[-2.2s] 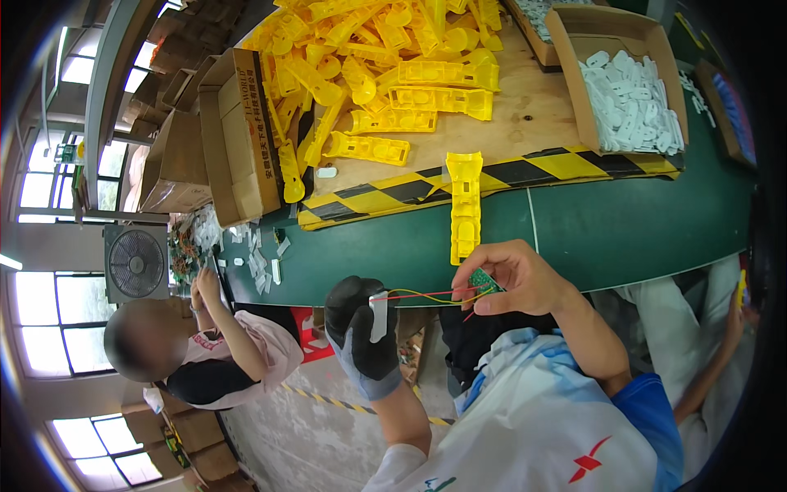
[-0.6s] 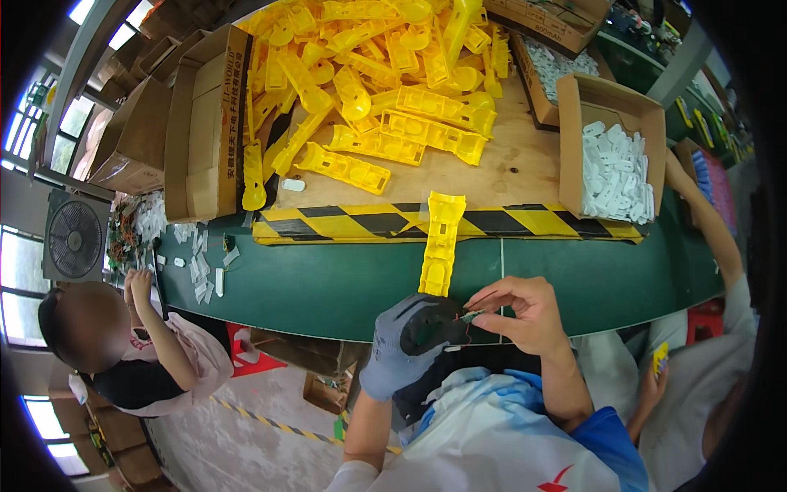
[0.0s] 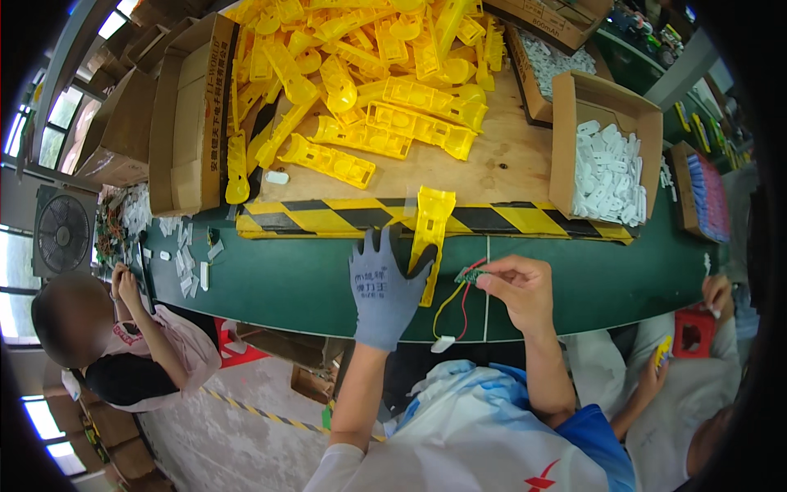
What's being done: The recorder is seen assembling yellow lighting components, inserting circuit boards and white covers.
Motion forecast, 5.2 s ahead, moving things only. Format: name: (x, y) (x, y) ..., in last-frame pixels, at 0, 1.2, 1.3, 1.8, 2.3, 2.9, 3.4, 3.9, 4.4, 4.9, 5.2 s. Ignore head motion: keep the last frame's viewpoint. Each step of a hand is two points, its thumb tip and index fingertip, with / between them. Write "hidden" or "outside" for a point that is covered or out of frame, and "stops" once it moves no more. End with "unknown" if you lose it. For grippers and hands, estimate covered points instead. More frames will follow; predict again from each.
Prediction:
yellow plastic housing: (429, 240) (464, 255) (464, 256) (464, 264) (465, 264) (470, 266) (467, 267) (472, 264) stops
green circuit board with wires: (471, 277) (470, 244) (470, 242) (472, 245) (465, 245) (473, 244) (470, 245) (474, 242) (465, 253) stops
white plastic cover: hidden hidden hidden hidden hidden hidden hidden hidden hidden (613, 163) (552, 221)
left hand: (425, 255)/(399, 230) (448, 249)/(455, 233) (447, 249)/(454, 233) (457, 252)/(456, 243) (453, 251)/(451, 249) (462, 253)/(460, 248) (455, 250)/(461, 244) (457, 251)/(458, 246) (465, 257)/(441, 222) (470, 254)/(464, 233) (465, 260)/(462, 237)
right hand: (479, 280)/(479, 270) (480, 246)/(480, 238) (478, 246)/(479, 238) (475, 248)/(481, 243) (479, 248)/(482, 252) (485, 247)/(491, 256) (485, 246)/(490, 253) (485, 246)/(489, 217) (611, 192)/(610, 183) (613, 170)/(620, 158) (567, 219)/(570, 212)

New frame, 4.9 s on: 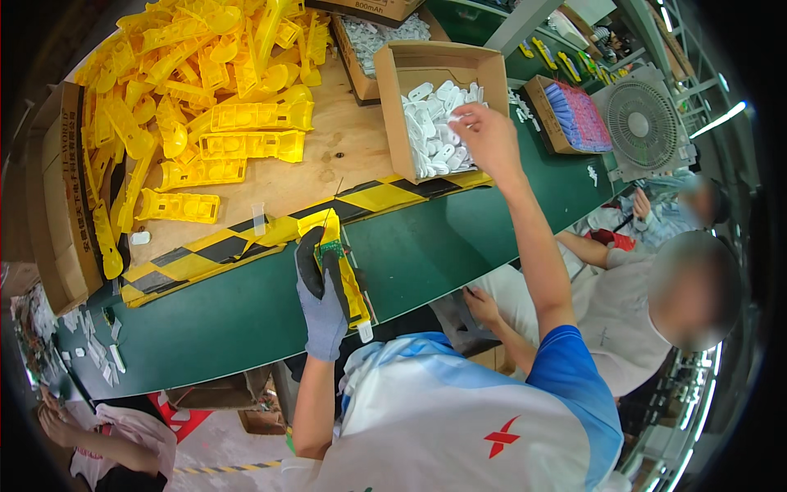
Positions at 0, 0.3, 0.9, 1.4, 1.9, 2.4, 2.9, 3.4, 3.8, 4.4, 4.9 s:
yellow plastic housing: (341, 268) (337, 264) (337, 266) (336, 270) (334, 268) (335, 264) (341, 263) (371, 279) (549, 208) (546, 210) hidden
green circuit board with wires: (331, 250) (328, 247) (337, 248) (341, 247) (342, 246) (345, 249) (347, 249) (377, 260) hidden hidden hidden
white plastic cover: (456, 118) (400, 193) (351, 247) (357, 245) (360, 241) (355, 245) (353, 247) hidden hidden hidden hidden
green circuit board with wires: (109, 315) (109, 315) (109, 315) (109, 315) (109, 315) (109, 315) (109, 315) (109, 315) (109, 315) (83, 354) (298, 266)
left hand: (329, 252)/(319, 234) (329, 258)/(318, 238) (334, 259)/(322, 238) (342, 258)/(332, 237) (344, 258)/(333, 237) (345, 259)/(333, 240) (341, 258)/(335, 241) (374, 293)/(348, 253) (113, 353)/(94, 352) (75, 355)/(73, 342) (301, 315)/(286, 288)
right hand: (456, 125)/(462, 111) (414, 187)/(416, 179) (360, 258)/(359, 257) (359, 255)/(353, 234) (361, 255)/(352, 233) (359, 265)/(347, 232) (356, 264)/(347, 233) (381, 299)/(378, 239) (544, 210)/(552, 200) (505, 200)/(506, 189) (297, 278)/(278, 249)

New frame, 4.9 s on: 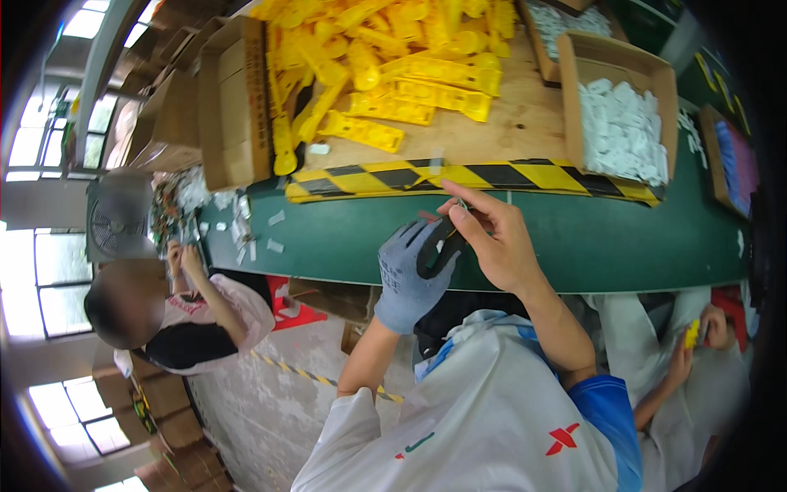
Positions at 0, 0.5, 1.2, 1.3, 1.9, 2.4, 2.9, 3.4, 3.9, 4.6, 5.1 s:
yellow plastic housing: (362, 132) (362, 132) (362, 132) (362, 132) (362, 132) (362, 132) (362, 132) (366, 155) (471, 210) (488, 214) (486, 213)
green circuit board with wires: (460, 207) (533, 202) (512, 197) (500, 187) (477, 172) (485, 185) (494, 186) (501, 205) (466, 183) (499, 176) (503, 175)
left hand: (446, 250)/(443, 222) (498, 224)/(493, 187) (498, 216)/(496, 183) (484, 211)/(480, 184) (461, 188)/(460, 182) (473, 195)/(476, 192) (476, 210)/(474, 198) (370, 162)/(368, 136) (465, 190)/(467, 165) (473, 188)/(488, 175) (469, 187)/(480, 170)
right hand: (456, 216)/(447, 188) (538, 207)/(527, 190) (506, 180)/(503, 174) (502, 175)/(496, 168) (484, 208)/(487, 190) (506, 189)/(500, 177) (509, 192)/(508, 180) (518, 212)/(516, 201) (481, 190)/(478, 184) (513, 179)/(509, 174) (517, 179)/(514, 174)

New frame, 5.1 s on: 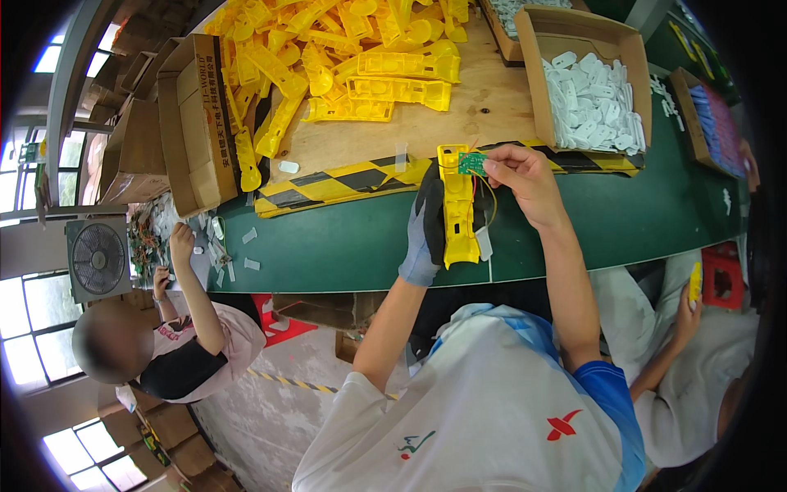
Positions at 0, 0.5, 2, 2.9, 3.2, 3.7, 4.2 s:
yellow plastic housing: (459, 205) (433, 224) (440, 235) stops
green circuit board with wires: (472, 164) (523, 224) (451, 261) (447, 258) (447, 257) (441, 257) (439, 261)
left hand: (437, 182)/(448, 162) (441, 250)/(429, 223) (289, 242)/(251, 237) (283, 214)/(255, 204) (278, 218)/(258, 204) (234, 212)/(206, 217) (198, 219)/(192, 224)
right hand: (487, 166)/(483, 161) (531, 217)/(527, 219) (463, 258)/(467, 257) (459, 257)/(464, 255) (459, 256)/(463, 254) (454, 257)/(458, 255) (453, 260)/(456, 257)

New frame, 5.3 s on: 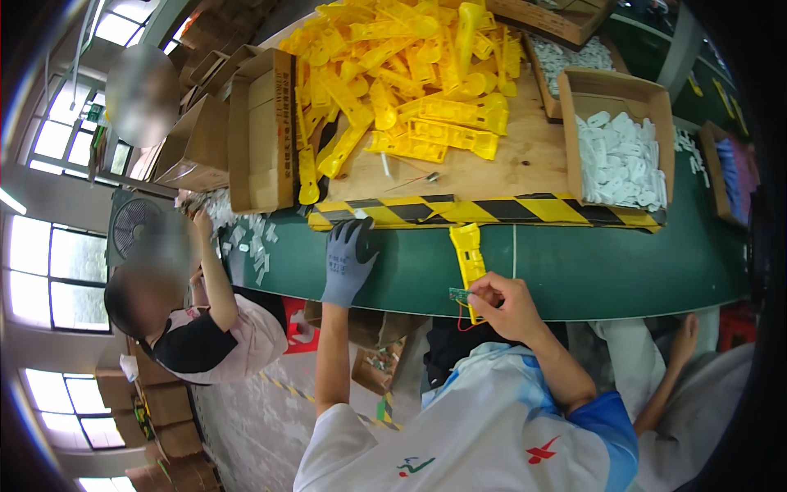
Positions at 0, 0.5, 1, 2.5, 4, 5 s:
yellow plastic housing: (471, 268) (471, 268) (471, 268) (512, 196) (506, 209) (497, 211)
green circuit board with wires: (460, 296) (464, 293) (482, 289) (520, 179) (513, 193) (498, 193)
left hand: (372, 240)/(368, 219) (366, 229)/(363, 213) (351, 311)/(331, 303) (502, 181)/(517, 170) (500, 193)/(507, 184) (502, 196)/(503, 191)
right hand: (474, 298)/(479, 292) (477, 296)/(480, 291) (491, 291)/(494, 286) (533, 183)/(531, 181) (521, 194)/(526, 200) (625, 186)/(630, 171)

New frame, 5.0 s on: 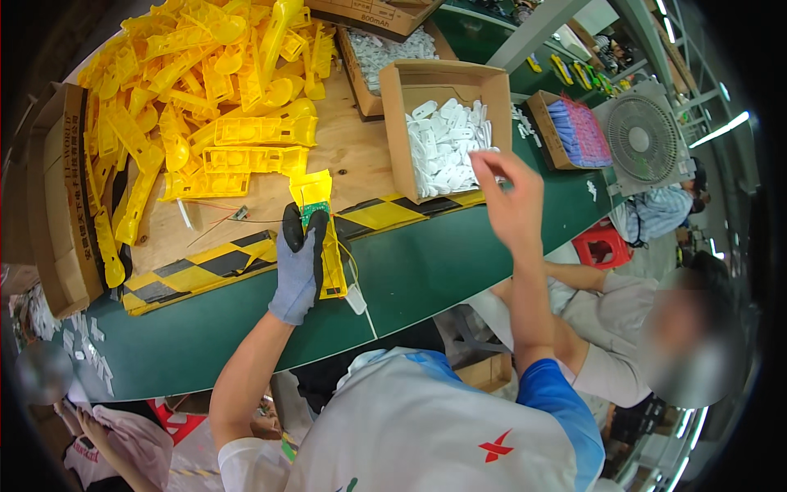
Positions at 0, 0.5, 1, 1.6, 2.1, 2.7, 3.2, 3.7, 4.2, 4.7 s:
yellow plastic housing: (321, 236) (331, 238) (316, 217) (314, 217) (316, 220) (312, 222) (362, 240) (518, 214) (552, 224) hidden
green circuit board with wires: (316, 214) (332, 217) (322, 210) (320, 204) (321, 206) (319, 207) (368, 234) (521, 200) hidden hidden
white plastic cover: hidden (428, 136) (344, 202) (333, 202) (333, 204) (328, 207) hidden hidden hidden hidden
green circuit board with wires: (241, 213) (241, 213) (241, 213) (241, 213) (241, 213) (241, 213) (241, 213) (237, 215) (344, 246) (267, 307)
left hand: (322, 217)/(320, 210) (325, 216)/(328, 205) (323, 221)/(308, 188) (319, 210)/(312, 187) (319, 212)/(302, 182) (315, 220)/(312, 203) (372, 278)/(361, 223) (242, 232)/(234, 215) (310, 243)/(323, 260) (312, 362)/(310, 346)
right hand: (466, 174)/(468, 157) (426, 146)/(429, 139) (354, 204)/(356, 191) (336, 214)/(334, 198) (333, 223)/(327, 196) (330, 223)/(324, 196) (363, 271)/(371, 215) (523, 206)/(539, 195) (353, 263)/(346, 233) (272, 304)/(266, 295)

